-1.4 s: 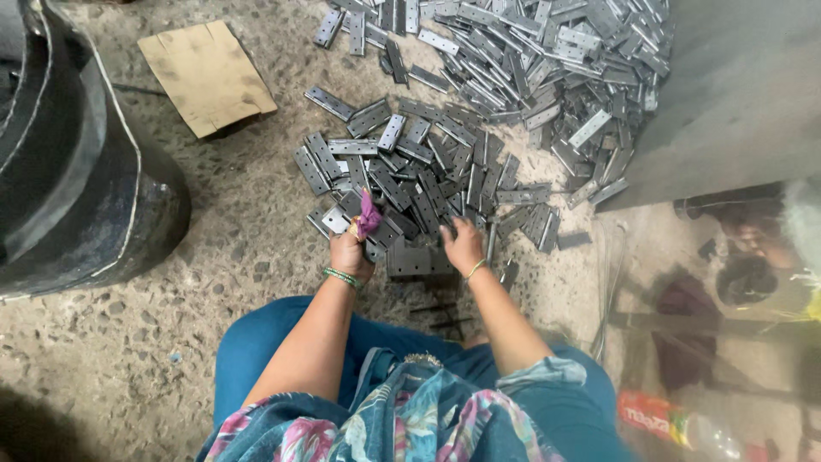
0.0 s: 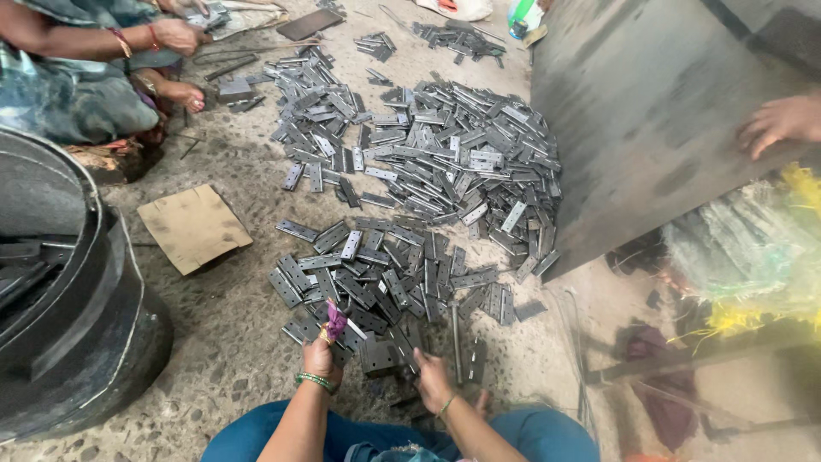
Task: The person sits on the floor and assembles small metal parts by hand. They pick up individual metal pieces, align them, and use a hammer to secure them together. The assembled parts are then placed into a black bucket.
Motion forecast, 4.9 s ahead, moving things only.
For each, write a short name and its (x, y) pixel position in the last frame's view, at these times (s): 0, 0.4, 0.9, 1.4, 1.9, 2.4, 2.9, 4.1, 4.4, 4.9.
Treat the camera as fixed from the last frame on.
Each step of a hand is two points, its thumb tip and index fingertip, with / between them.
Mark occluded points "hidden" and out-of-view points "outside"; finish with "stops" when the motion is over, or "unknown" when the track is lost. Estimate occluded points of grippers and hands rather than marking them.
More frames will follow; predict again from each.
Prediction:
stack of open metal hinges: (327, 331) (331, 335) (341, 338) (351, 337) (347, 335) (325, 333) (320, 330) (320, 337) (322, 346) (321, 345)
dark steel hinge: (404, 346) (413, 334) (386, 339) (398, 352) (394, 353) (355, 355) hidden hidden hidden hidden
shiny steel hinge: hidden hidden hidden hidden hidden hidden (387, 309) (412, 321) (414, 342) (404, 352)
left hand: (332, 320)/(324, 312) (334, 323)/(330, 311) (361, 336)/(346, 322) (375, 344)/(364, 327) (361, 332)/(356, 321) (337, 330)/(339, 324) (322, 324)/(319, 314) (326, 328)/(327, 312) (313, 329)/(330, 317) (308, 323)/(318, 310)
right hand: (412, 344)/(403, 349) (406, 342)/(401, 345) (398, 353)/(398, 342) (394, 352)/(389, 353) (409, 350)/(402, 352) (346, 387)/(350, 359) (386, 323)/(393, 301) (419, 322)/(411, 324) (410, 347)/(401, 348) (404, 357)/(412, 351)

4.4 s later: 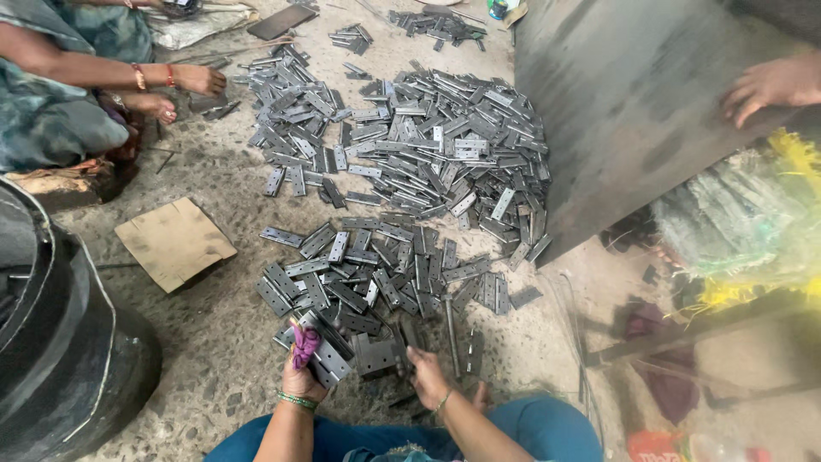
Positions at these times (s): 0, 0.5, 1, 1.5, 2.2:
stack of open metal hinges: (316, 350) (314, 349) (342, 355) (353, 357) (359, 362)
shiny steel hinge: (410, 338) (401, 348) (388, 318) (387, 348) (383, 331)
left hand: (305, 334)/(322, 320) (299, 329)/(308, 314) (332, 334)/(346, 321) (366, 343)/(357, 328) (334, 342)/(357, 333)
right hand: (406, 343)/(398, 344) (401, 353)/(409, 346) (402, 334)/(401, 328) (389, 353)/(392, 353) (394, 358)/(397, 344)

